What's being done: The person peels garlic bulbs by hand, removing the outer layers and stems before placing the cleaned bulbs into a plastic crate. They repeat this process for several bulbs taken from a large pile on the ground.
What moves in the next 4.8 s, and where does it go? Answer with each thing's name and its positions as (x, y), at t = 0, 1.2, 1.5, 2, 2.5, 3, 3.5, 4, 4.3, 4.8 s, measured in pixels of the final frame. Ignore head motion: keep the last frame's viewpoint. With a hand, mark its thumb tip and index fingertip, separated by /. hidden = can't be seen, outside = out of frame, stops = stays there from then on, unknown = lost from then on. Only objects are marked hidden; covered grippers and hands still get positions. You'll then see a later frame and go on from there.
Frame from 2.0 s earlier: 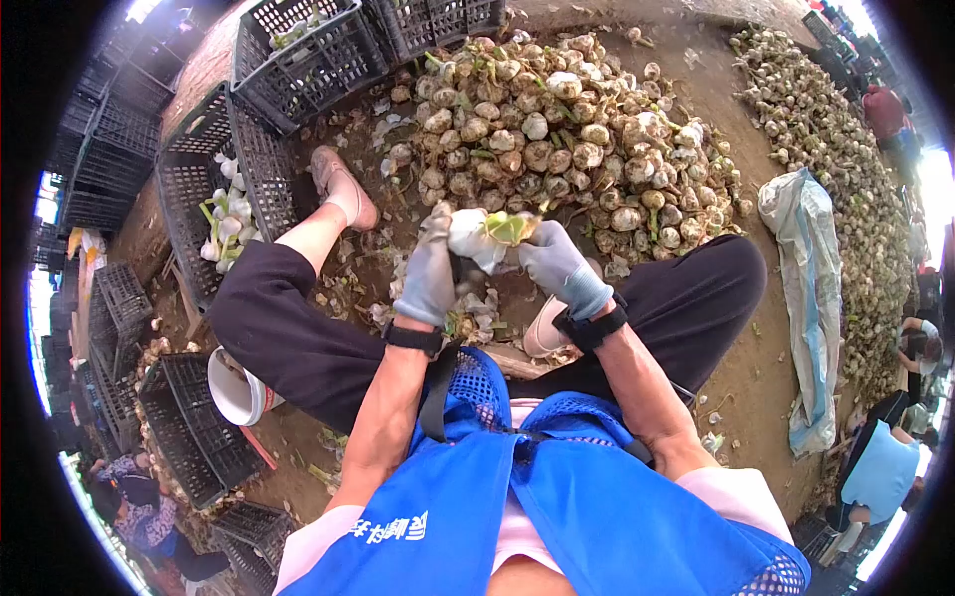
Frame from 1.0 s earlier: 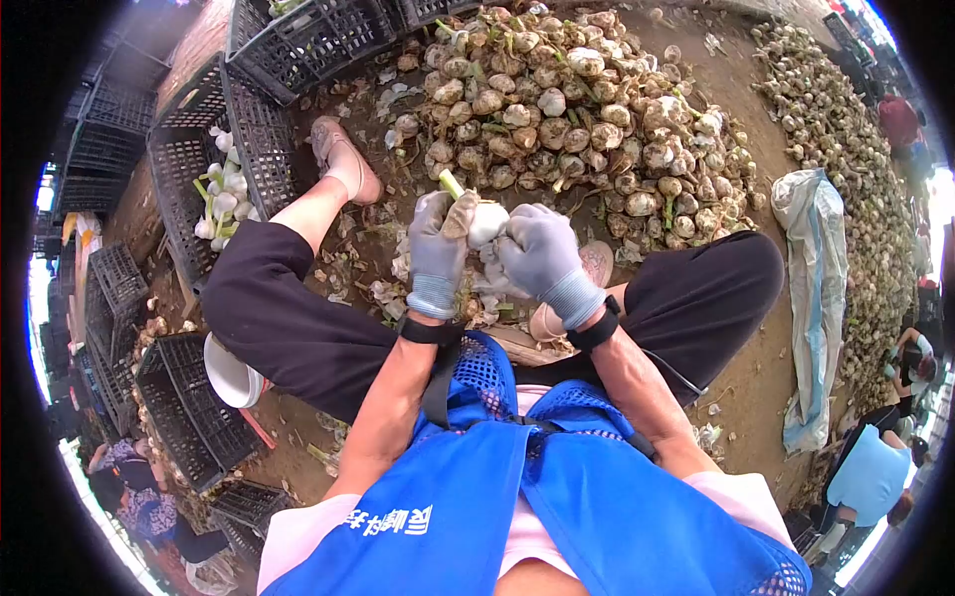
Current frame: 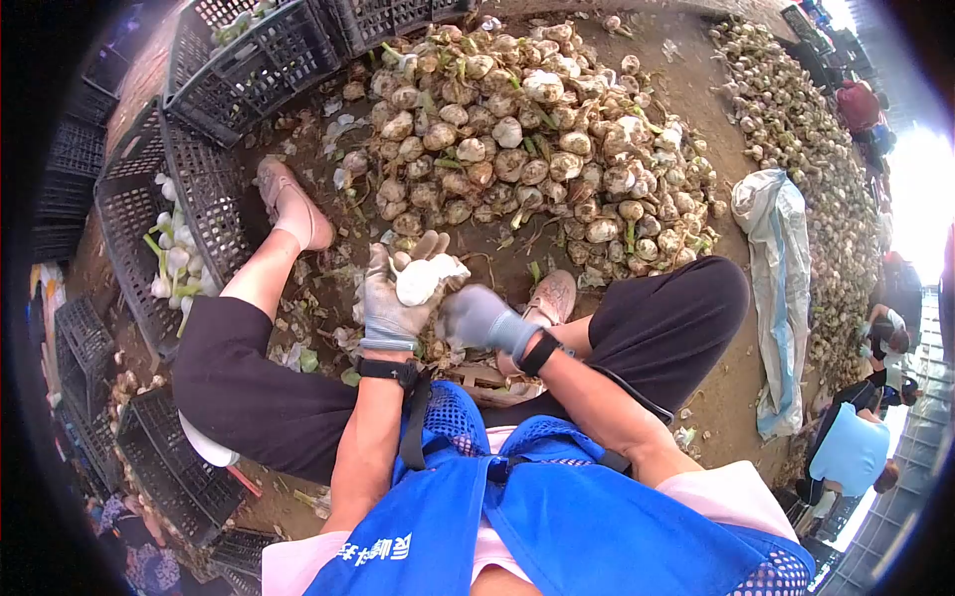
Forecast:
garlic bulb with long green stem: hidden (418, 240) (435, 273) (476, 315) (448, 302) (452, 303) (451, 310) (455, 308) (454, 309) (454, 320)
left hand: (371, 248)/(404, 258) (241, 256)/(255, 236) (436, 275)/(435, 243) (471, 319)/(473, 274) (422, 285)/(459, 291) (421, 284)/(460, 279) (439, 290)/(449, 279) (453, 293)/(458, 275) (447, 290)/(445, 278) (438, 294)/(447, 281)
right hand: (450, 325)/(448, 320) (418, 251)/(425, 248) (467, 258)/(453, 261) (514, 299)/(497, 298) (492, 283)/(484, 280) (499, 317)/(486, 313) (499, 281)/(483, 277) (480, 289)/(470, 279) (482, 302)/(471, 280) (486, 303)/(471, 283)

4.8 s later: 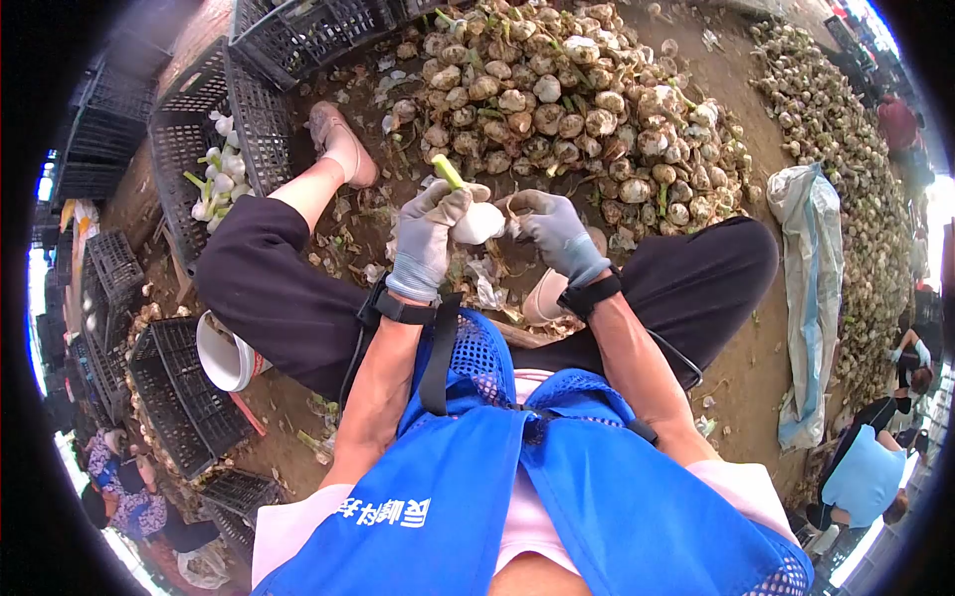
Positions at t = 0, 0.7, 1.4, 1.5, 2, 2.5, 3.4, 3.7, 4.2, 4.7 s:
garlic bulb with long green stem: (477, 222) (467, 211) (470, 206) (473, 206) (477, 210) (480, 219) (483, 215) (486, 207) (462, 196) (472, 207)
left hand: (465, 192)/(475, 186) (445, 182)/(463, 177) (456, 179)/(466, 177) (463, 180)/(469, 174) (457, 179)/(465, 180) (465, 190)/(472, 185) (466, 185)/(476, 181) (474, 181)/(486, 179) (426, 167)/(452, 163) (446, 174)/(457, 173)
right hand: (513, 225)/(500, 205) (514, 218)/(502, 186) (497, 215)/(495, 192) (494, 216)/(494, 195) (509, 213)/(505, 187) (534, 199)/(529, 173) (512, 201)/(501, 187) (509, 210)/(507, 184) (498, 231)/(495, 218) (488, 207)/(492, 190)

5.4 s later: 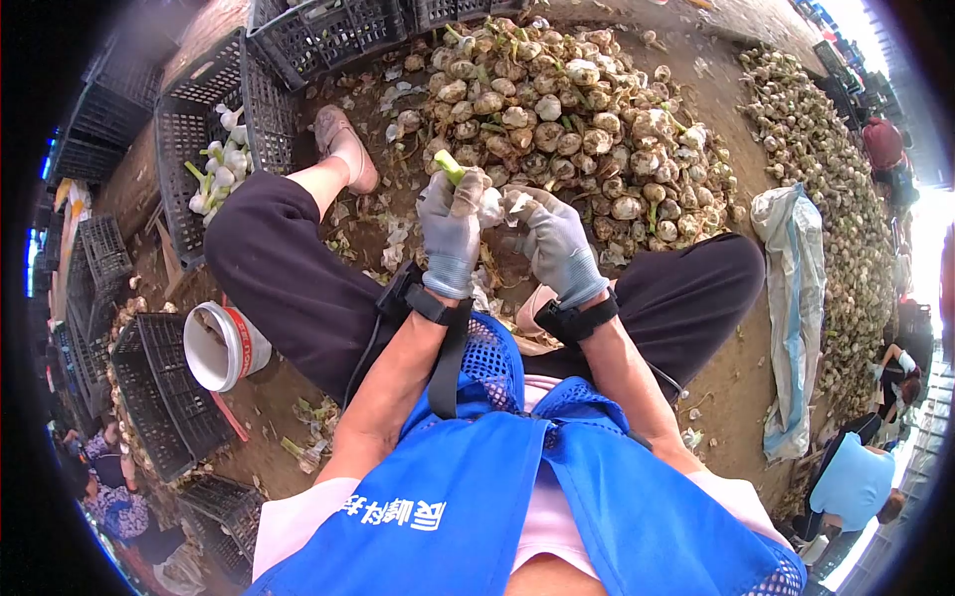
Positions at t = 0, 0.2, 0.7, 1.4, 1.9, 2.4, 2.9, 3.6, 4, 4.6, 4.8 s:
garlic bulb with long green stem: (488, 207) (486, 210) (487, 209) (471, 204) (483, 211) (461, 211) (237, 125) hidden hidden hidden hidden
large garlic bulb with thick stem: (582, 72) (582, 72) (582, 72) (582, 72) (582, 72) (582, 72) (582, 72) (582, 72) (582, 72) (501, 172) (480, 189)
left hand: (468, 174)/(480, 176) (464, 175)/(479, 180) (468, 171)/(477, 175) (436, 168)/(455, 177) (450, 168)/(483, 178) (448, 191)/(458, 181) (339, 144)/(364, 135) (462, 186)/(465, 190) (470, 185)/(469, 188) (466, 166)/(497, 170) (464, 172)/(486, 161)
right hand: (518, 195)/(507, 191) (514, 199)/(502, 194) (505, 215)/(500, 193) (518, 208)/(520, 185) (514, 218)/(505, 190) (498, 218)/(498, 208) (483, 167)/(466, 167) (476, 185)/(470, 175) (594, 94)/(610, 73) (519, 183)/(513, 143) (532, 183)/(526, 164)

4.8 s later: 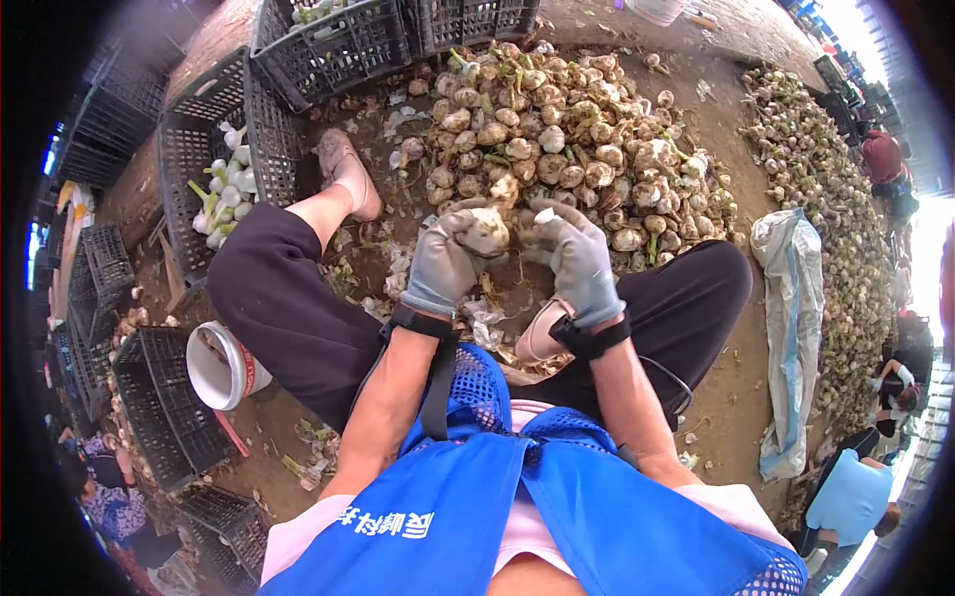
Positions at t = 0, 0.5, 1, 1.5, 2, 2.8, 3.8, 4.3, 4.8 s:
large garlic bulb with thick stem: (483, 232) (497, 252) (505, 256) (496, 254) (491, 250) (497, 253) (456, 242) (237, 149) hidden
left hand: (468, 216)/(490, 204) (490, 247)/(502, 220) (505, 259)/(510, 233) (473, 224)/(499, 226) (471, 218)/(487, 228) (468, 227)/(480, 222) (425, 222)/(434, 223) (279, 184)/(315, 163) (451, 216)/(467, 217)
right hand: (535, 227)/(529, 207) (529, 231)/(519, 230) (522, 247)/(516, 239) (522, 265)/(510, 249) (524, 263)/(514, 249) (501, 285)/(514, 274) (549, 212)/(531, 198) (531, 183)/(533, 170) (511, 167)/(508, 165)

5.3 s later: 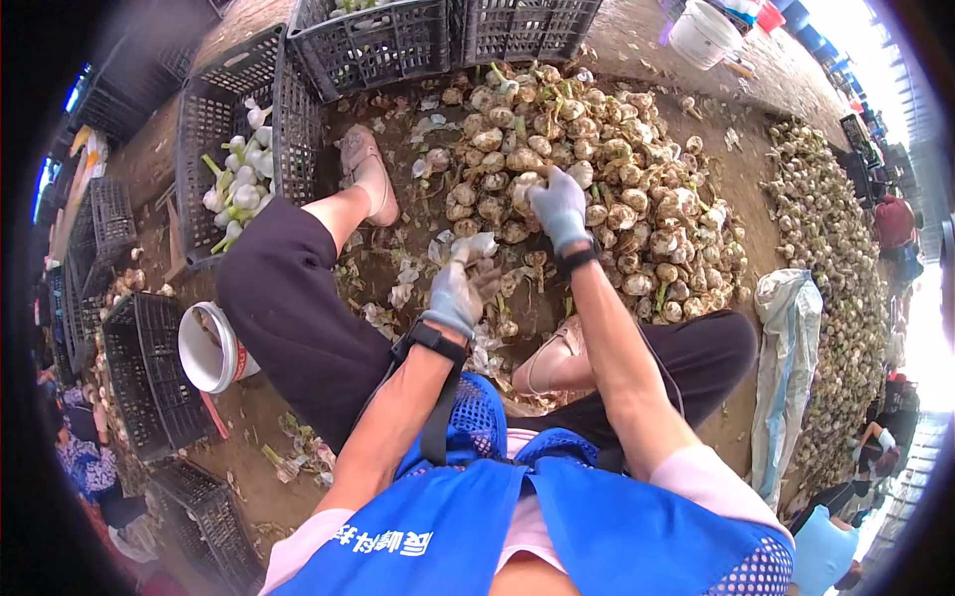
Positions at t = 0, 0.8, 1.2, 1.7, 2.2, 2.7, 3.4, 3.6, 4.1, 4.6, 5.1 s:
small garlic bulb with ragged stalk: (527, 191) (533, 279) (535, 285) (533, 283) (530, 289) (514, 275) (515, 292) (498, 279) (512, 290) stops
left hand: (465, 240)/(483, 244) (547, 288)/(536, 248) (551, 301)/(536, 253) (545, 295)/(538, 255) (538, 295)/(536, 260) (498, 259)/(510, 252) (497, 270)/(522, 275) (482, 258)/(512, 263) (503, 270)/(523, 263) (504, 264)/(521, 261) (497, 270)/(522, 264)
right hand: (529, 186)/(538, 176) (570, 274)/(558, 271) (566, 279)/(557, 274) (578, 294)/(562, 270) (553, 304)/(545, 297) (563, 296)/(556, 265) (592, 249)/(592, 240) (588, 265)/(588, 257) (566, 282)/(559, 275) (554, 285)/(543, 273) (552, 290)/(542, 275)

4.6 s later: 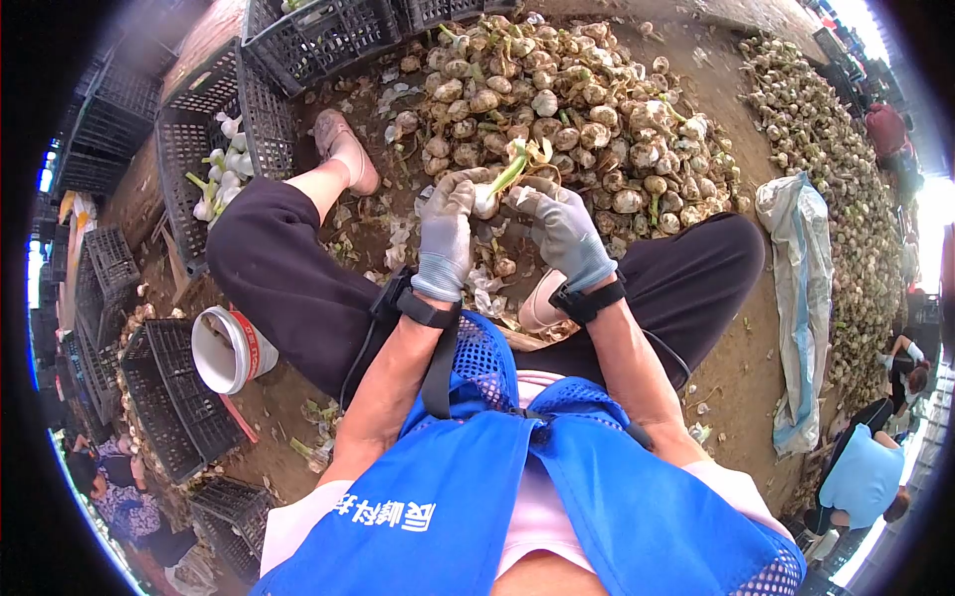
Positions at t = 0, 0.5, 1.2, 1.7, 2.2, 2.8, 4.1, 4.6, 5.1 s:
small garlic bulb with ragged stalk: (483, 201) (487, 210) (487, 206) (575, 165) hidden hidden hidden hidden hidden
small garlic bulb with thin green stem: (506, 267) (506, 267) (506, 267) hidden hidden hidden (488, 205) (489, 209) (464, 217)
left hand: (469, 181)/(486, 175) (465, 191)/(490, 182) (469, 188)/(485, 182) (464, 181)/(490, 183) (451, 198)/(463, 203) (378, 184)/(403, 187) (476, 193)/(486, 180) (478, 200)/(483, 181) (443, 205)/(461, 190)
right hand: (521, 190)/(511, 184) (522, 197)/(511, 187) (520, 203)/(516, 190) (618, 197)/(606, 175) (752, 546)/(753, 541) (505, 269)/(500, 258) (518, 187)/(508, 185) (509, 214)/(501, 210) (494, 245)/(500, 240)

